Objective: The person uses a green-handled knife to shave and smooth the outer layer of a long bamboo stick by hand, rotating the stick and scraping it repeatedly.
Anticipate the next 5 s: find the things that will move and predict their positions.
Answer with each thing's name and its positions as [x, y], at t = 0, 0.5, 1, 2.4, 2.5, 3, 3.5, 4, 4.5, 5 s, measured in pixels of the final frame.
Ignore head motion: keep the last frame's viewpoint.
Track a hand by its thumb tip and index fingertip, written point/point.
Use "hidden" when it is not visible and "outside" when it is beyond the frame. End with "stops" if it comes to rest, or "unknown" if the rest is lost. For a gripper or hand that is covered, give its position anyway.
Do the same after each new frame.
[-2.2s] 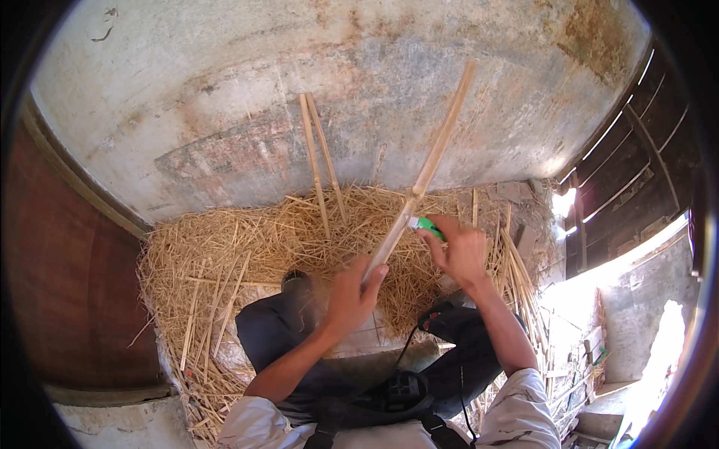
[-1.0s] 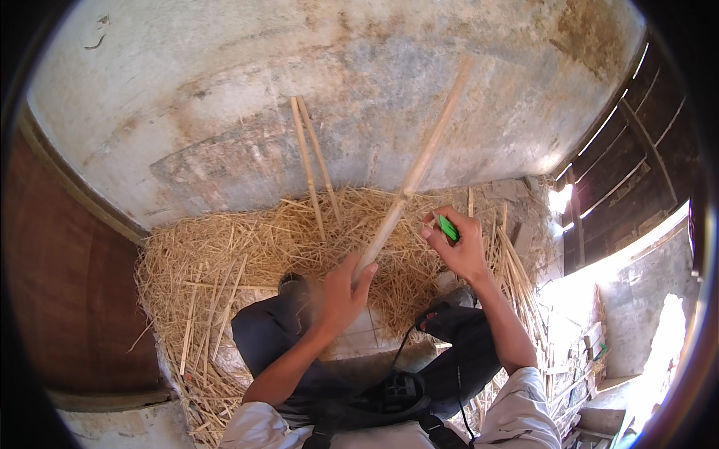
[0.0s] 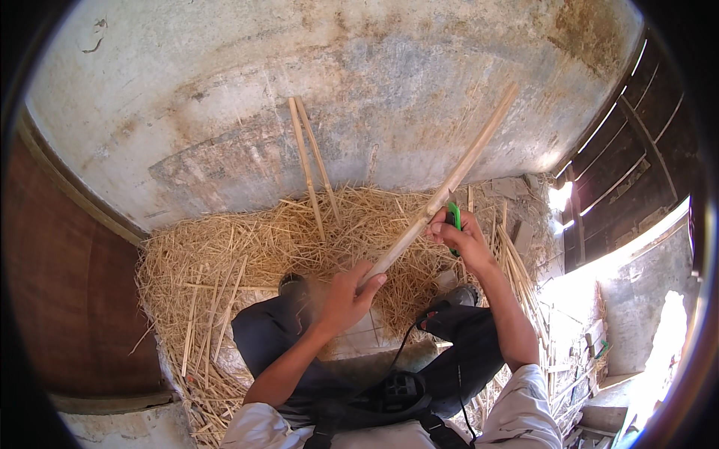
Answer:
long bamboo stick: [434, 207] [439, 216] [390, 195] [404, 202] [404, 201] [405, 203] [400, 202] stops
green-handled knife: [454, 220] [459, 227] [446, 223] [422, 230] [418, 236] [423, 229] [409, 242] [416, 235] [418, 234] [406, 244]
left hand: [383, 277]/[375, 281] [385, 281]/[379, 290] [370, 262]/[369, 278] [375, 269]/[367, 281] [376, 269]/[367, 281] [376, 271]/[366, 280] [376, 270]/[365, 279] [376, 271]/[365, 281] [375, 269]/[369, 285] [371, 268]/[370, 281]
right hand: [434, 226]/[430, 229] [450, 228]/[445, 234] [427, 228]/[430, 212] [410, 236]/[417, 222] [406, 242]/[412, 228] [412, 233]/[418, 222] [399, 248]/[405, 236] [406, 237]/[413, 226] [408, 239]/[411, 230] [396, 251]/[402, 238]

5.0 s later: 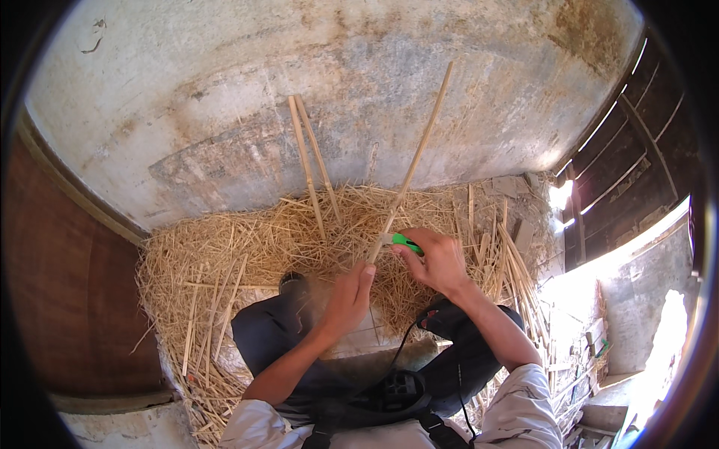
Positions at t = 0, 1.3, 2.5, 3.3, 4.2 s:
green-handled knife: [407, 242] [423, 226] [426, 225] [409, 242] [430, 221]
right hand: [396, 249]/[402, 236] [414, 229]/[418, 220] [415, 227]/[420, 217] [399, 249]/[404, 237] [419, 223]/[425, 215]

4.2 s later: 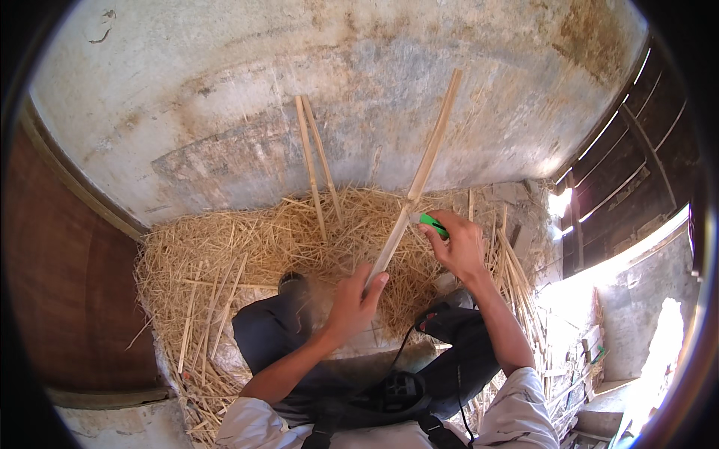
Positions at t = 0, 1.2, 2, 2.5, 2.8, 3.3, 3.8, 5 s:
long bamboo stick: [411, 202] [412, 206] [407, 209] [405, 204] [427, 207] [420, 208] [429, 212] [393, 194]
green-handled knife: [434, 224] [426, 233] [427, 230] [445, 222] [439, 224] [435, 230] [450, 228] [459, 218]
left hand: [385, 277]/[374, 284] [380, 269]/[381, 289] [380, 273]/[376, 292] [383, 273]/[371, 275] [387, 279]/[371, 275] [385, 277]/[370, 275] [389, 277]/[385, 289] [378, 265]/[375, 268]
right hand: [423, 226]/[429, 219] [413, 238]/[417, 230] [416, 233]/[420, 227] [426, 219]/[431, 209] [412, 227]/[415, 226] [418, 230]/[419, 230] [426, 230]/[424, 238] [441, 218]/[444, 196]

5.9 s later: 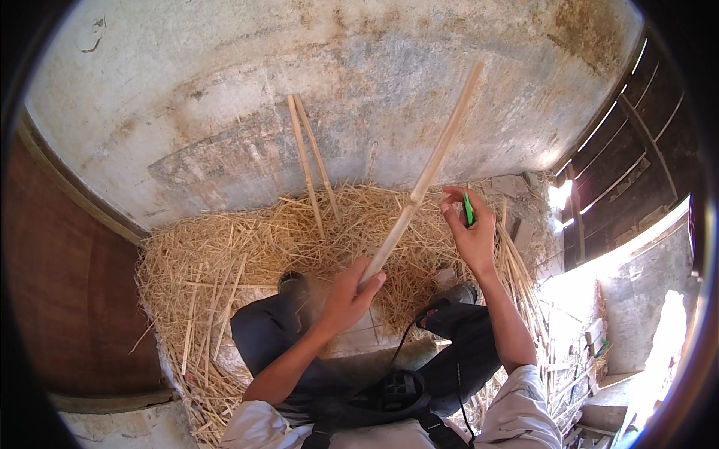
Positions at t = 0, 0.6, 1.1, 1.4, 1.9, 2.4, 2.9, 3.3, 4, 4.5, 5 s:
long bamboo stick: [413, 202] [393, 194] [395, 194] [397, 195] [400, 199] [395, 194] [406, 200] [396, 193] [402, 199] [395, 196] [402, 199]
green-handled knife: [467, 210] [393, 259] [395, 253] [401, 245] [412, 240] [399, 249] [421, 227] [395, 256] [424, 226] [395, 257] [422, 226]
left hand: [382, 276]/[373, 279] [376, 268]/[376, 274] [372, 266]/[370, 275] [373, 266]/[368, 277] [376, 269]/[374, 276] [373, 266]/[363, 277] [380, 273]/[368, 283] [377, 270]/[369, 272] [380, 273]/[369, 281] [372, 265]/[374, 281] [377, 271]/[372, 288]
right hand: [442, 209]/[445, 198] [385, 268]/[390, 252] [387, 262]/[393, 249] [394, 252]/[400, 240] [400, 246]/[407, 234] [391, 254]/[398, 243] [410, 233]/[416, 224] [388, 262]/[394, 250] [412, 229]/[415, 223] [388, 262]/[392, 250] [412, 231]/[417, 220]

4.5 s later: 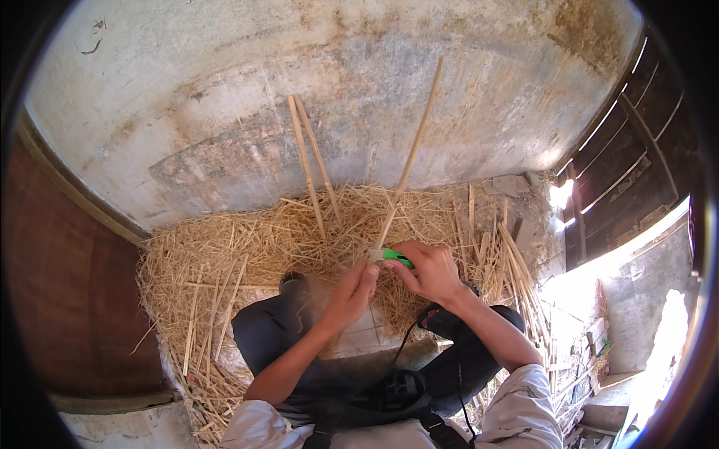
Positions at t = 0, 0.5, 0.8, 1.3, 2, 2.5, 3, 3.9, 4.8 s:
long bamboo stick: [397, 196] [404, 200] [407, 206] [388, 193] [393, 192] [413, 195] [417, 188] [422, 190] [407, 182]
green-handled knife: [397, 257] [423, 227] [432, 220] [397, 262] [399, 253] [432, 220] [425, 231] [438, 217] [407, 244]
left hand: [374, 266]/[376, 281] [378, 272]/[374, 288] [384, 274]/[382, 284] [395, 281]/[379, 266] [379, 269]/[379, 272] [387, 277]/[386, 277] [377, 271]/[382, 281] [379, 273]/[377, 288] [378, 270]/[366, 275]
right hand: [390, 262]/[394, 251] [414, 231]/[418, 221] [423, 221]/[427, 216] [391, 269]/[393, 256] [390, 261]/[394, 248] [420, 222]/[425, 216] [412, 235]/[414, 229] [428, 219]/[433, 213] [397, 251]/[404, 238]

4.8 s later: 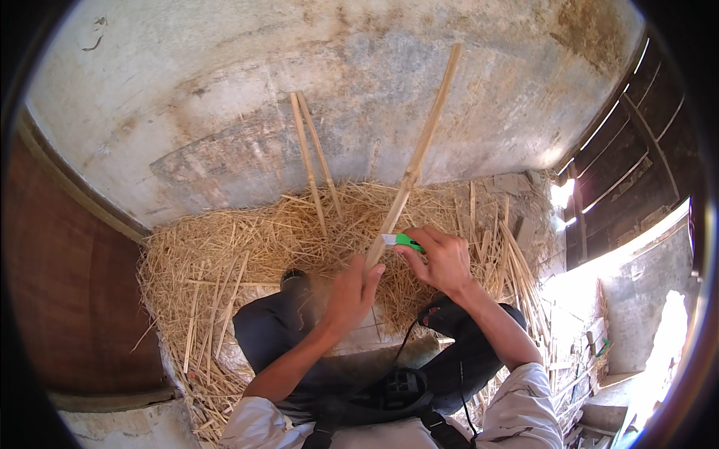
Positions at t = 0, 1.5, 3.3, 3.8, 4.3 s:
long bamboo stick: [409, 180] [415, 182] [413, 187] [424, 191] [422, 185]
green-handled knife: [409, 241] [426, 227] [404, 250] [438, 216] [441, 227]
left hand: [379, 268]/[367, 272] [387, 274]/[371, 275] [375, 263]/[384, 282] [382, 272]/[382, 288] [384, 271]/[379, 280]
right hand: [399, 248]/[406, 236] [417, 229]/[425, 217] [394, 256]/[399, 245] [430, 216]/[434, 211] [427, 229]/[430, 230]

